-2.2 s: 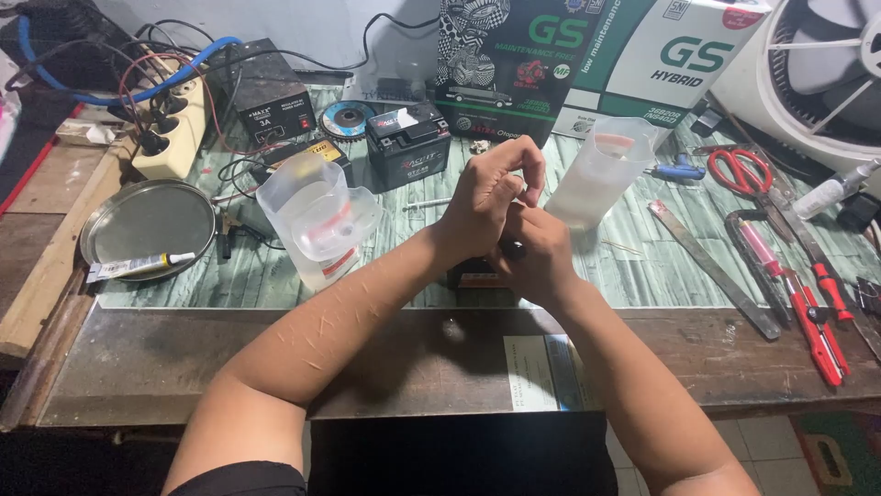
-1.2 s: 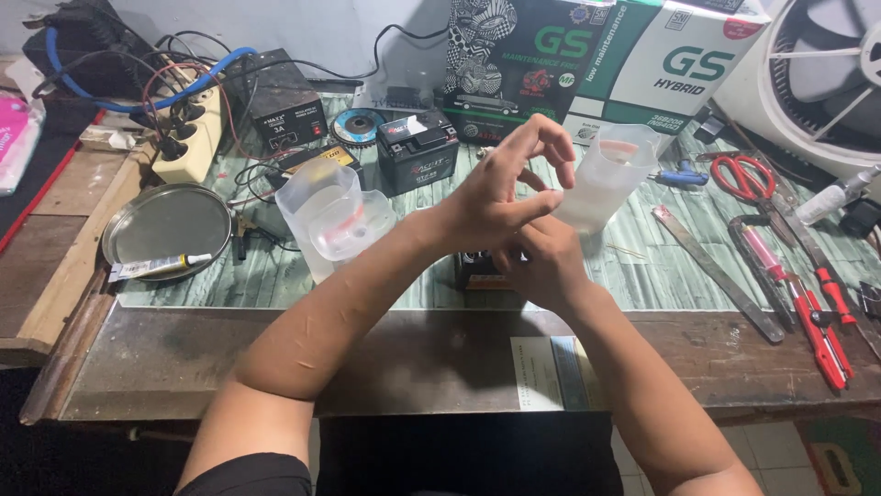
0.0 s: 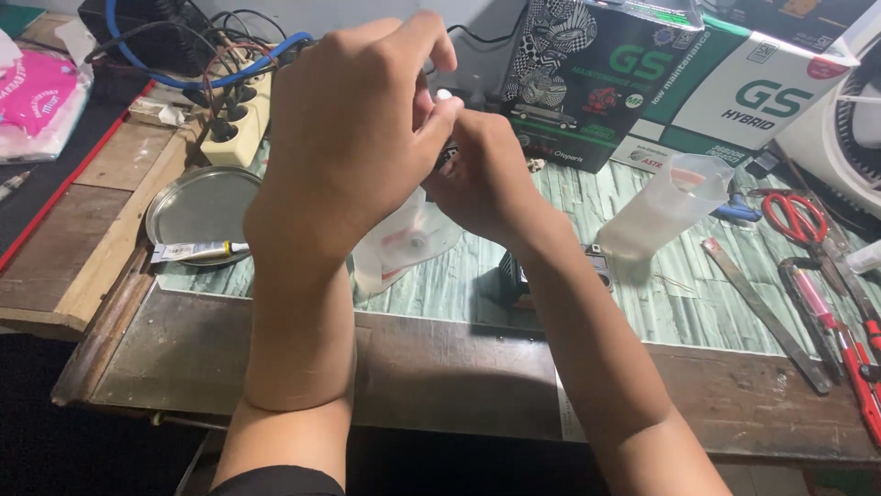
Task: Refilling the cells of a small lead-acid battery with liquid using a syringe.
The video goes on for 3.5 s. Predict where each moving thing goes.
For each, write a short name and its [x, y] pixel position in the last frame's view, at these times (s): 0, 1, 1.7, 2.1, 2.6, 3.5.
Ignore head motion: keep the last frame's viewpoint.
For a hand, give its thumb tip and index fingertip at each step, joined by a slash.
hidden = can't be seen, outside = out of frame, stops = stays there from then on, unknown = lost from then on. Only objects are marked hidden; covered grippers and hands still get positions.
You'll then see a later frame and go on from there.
thin syringe with white plunger: [443, 124] [410, 174] [404, 191] [399, 190] [398, 187] [407, 169]
left hand: [446, 105]/[438, 77] [389, 150]/[399, 158] [406, 173]/[399, 170] [405, 174]/[401, 162] [391, 160]/[396, 157] [413, 118]/[408, 126]
right hand: [427, 154]/[415, 146] [397, 167]/[402, 159] [395, 176]/[410, 169] [393, 174]/[416, 169] [389, 178]/[405, 176] [387, 182]/[383, 173]

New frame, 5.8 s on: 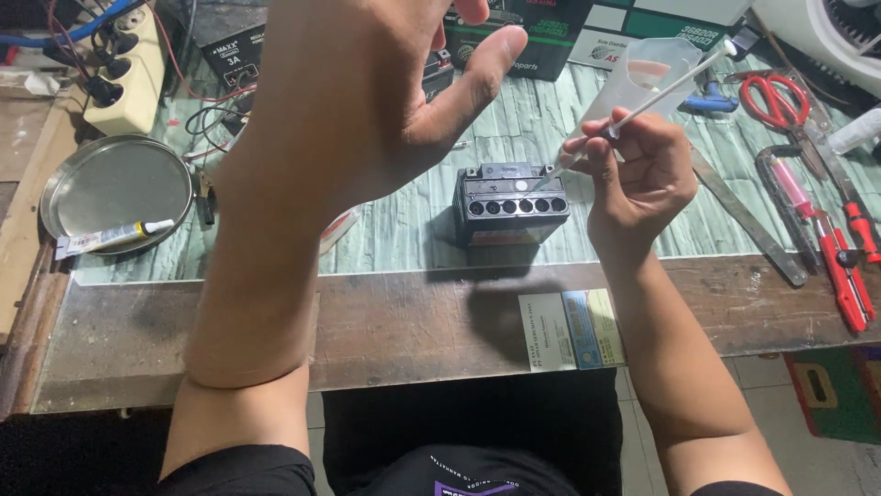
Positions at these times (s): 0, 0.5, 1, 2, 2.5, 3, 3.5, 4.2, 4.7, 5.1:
thin syringe with white plunger: [626, 121] [621, 123] [574, 134] [562, 154] [555, 164] [549, 151] [549, 157] [541, 137] [536, 146] [532, 153]
right hand: [596, 140]/[618, 124] [588, 142]/[613, 125] [546, 170]/[562, 150] [531, 177]/[533, 203] [525, 180]/[530, 169] [522, 181]/[526, 170] [524, 182]/[525, 174] [517, 178]/[522, 171] stops

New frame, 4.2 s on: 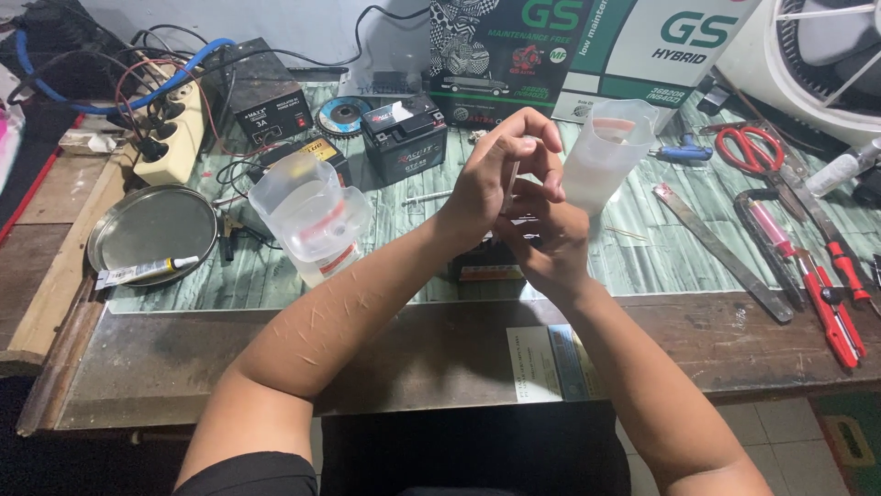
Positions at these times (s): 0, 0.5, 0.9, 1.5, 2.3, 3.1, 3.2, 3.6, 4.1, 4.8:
thin syringe with white plunger: [512, 182] [509, 190] [508, 196] [515, 197] [358, 98] [303, 158] [305, 159] [293, 160] [279, 174] [283, 188]
left hand: [532, 143]/[559, 146] [530, 153]/[561, 166] [526, 163]/[541, 172] [531, 178]/[535, 176] [264, 50]/[217, 40] [255, 128]/[266, 133] [249, 135]/[268, 138] [269, 128]/[285, 141] [269, 137]/[291, 138] [275, 150]/[287, 147]
right hand: [495, 217]/[500, 211] [495, 219]/[502, 214] [498, 217]/[503, 215] [502, 214]/[507, 213] [343, 109]/[386, 72] [285, 154]/[298, 149] [287, 161]/[297, 154] [274, 150]/[282, 139] [283, 149]/[287, 152] [276, 158]/[295, 157]

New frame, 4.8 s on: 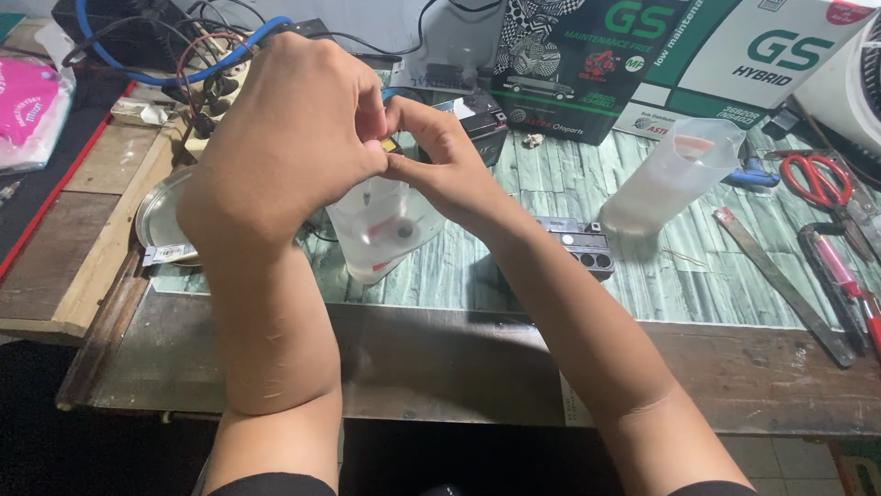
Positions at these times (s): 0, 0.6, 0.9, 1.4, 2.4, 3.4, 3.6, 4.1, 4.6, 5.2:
thin syringe with white plunger: [369, 186] [373, 179] [375, 160] [370, 171] [375, 159] [608, 140] [648, 173] [646, 178] [608, 174] [557, 218]
left hand: [365, 145]/[377, 143] [359, 150]/[367, 130] [359, 145]/[364, 123] [352, 134]/[363, 88] [363, 111]/[370, 56] [569, 90]/[542, 57] [613, 135]/[624, 63] [632, 164]/[687, 91] [631, 180]/[698, 103] [593, 138]/[572, 155]
right hand: [369, 155]/[387, 154] [370, 162]/[386, 160] [378, 164]/[388, 160] [371, 172]/[391, 168] [371, 174]/[380, 172] [624, 126]/[628, 114] [639, 188]/[637, 176] [630, 199]/[632, 190] [588, 213]/[590, 215] [556, 219]/[559, 211]

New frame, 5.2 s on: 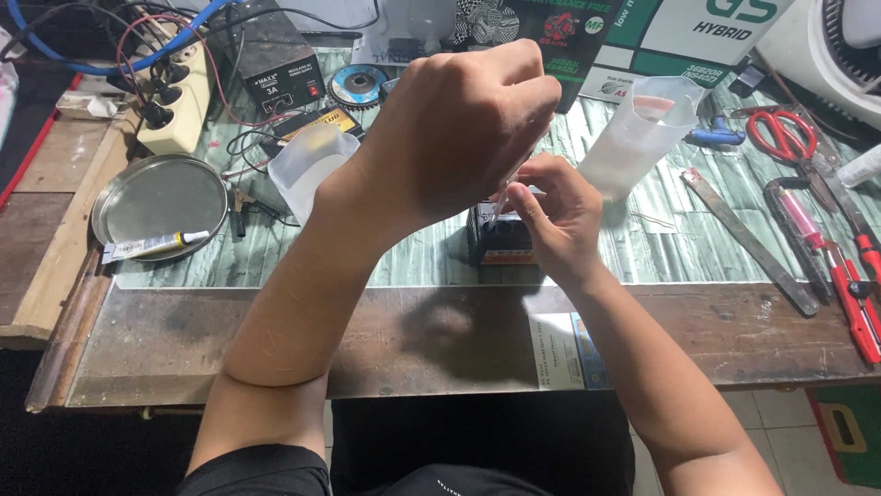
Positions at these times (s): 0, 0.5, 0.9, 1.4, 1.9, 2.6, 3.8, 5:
thin syringe with white plunger: [509, 186] [505, 185] [507, 183] [507, 183] [509, 185] [526, 187] [460, 71] [318, 120]
left hand: [534, 99]/[514, 119] [527, 102]/[507, 124] [530, 124]/[516, 136] [520, 124]/[512, 140] [523, 148]/[506, 150] [515, 177]/[502, 173] [382, 70]/[339, 25] [336, 137]/[315, 118]
right hand: [512, 188]/[516, 180] [508, 189]/[510, 180] [507, 191]/[506, 182] [506, 190]/[510, 181] [506, 190]/[511, 180] [514, 189]/[514, 177] [501, 39]/[512, 28] [314, 123]/[344, 120]

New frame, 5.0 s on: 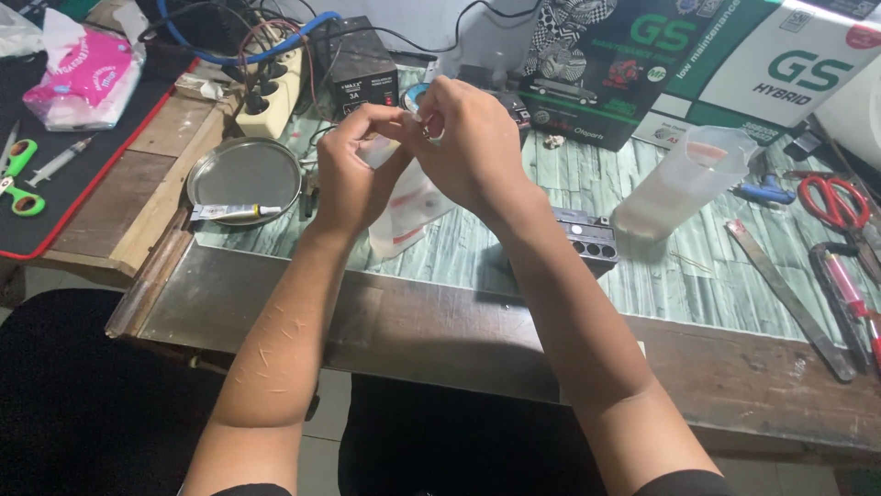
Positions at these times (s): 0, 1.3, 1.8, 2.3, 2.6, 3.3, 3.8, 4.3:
thin syringe with white plunger: [410, 121] [402, 123] [402, 125] [400, 134] [401, 136] [413, 135] [418, 137] [543, 146]
left hand: [424, 137]/[410, 119] [428, 142]/[417, 159] [422, 135]/[412, 161] [423, 142]/[411, 164] [426, 149]/[412, 162] [422, 156]/[407, 161] [422, 154]/[409, 158] [541, 190]/[528, 178]
right hand: [404, 124]/[429, 125] [393, 124]/[433, 135] [384, 128]/[433, 136] [406, 113]/[439, 129] [403, 102]/[438, 122] [410, 86]/[441, 106] [414, 83]/[447, 105] [521, 161]/[540, 119]

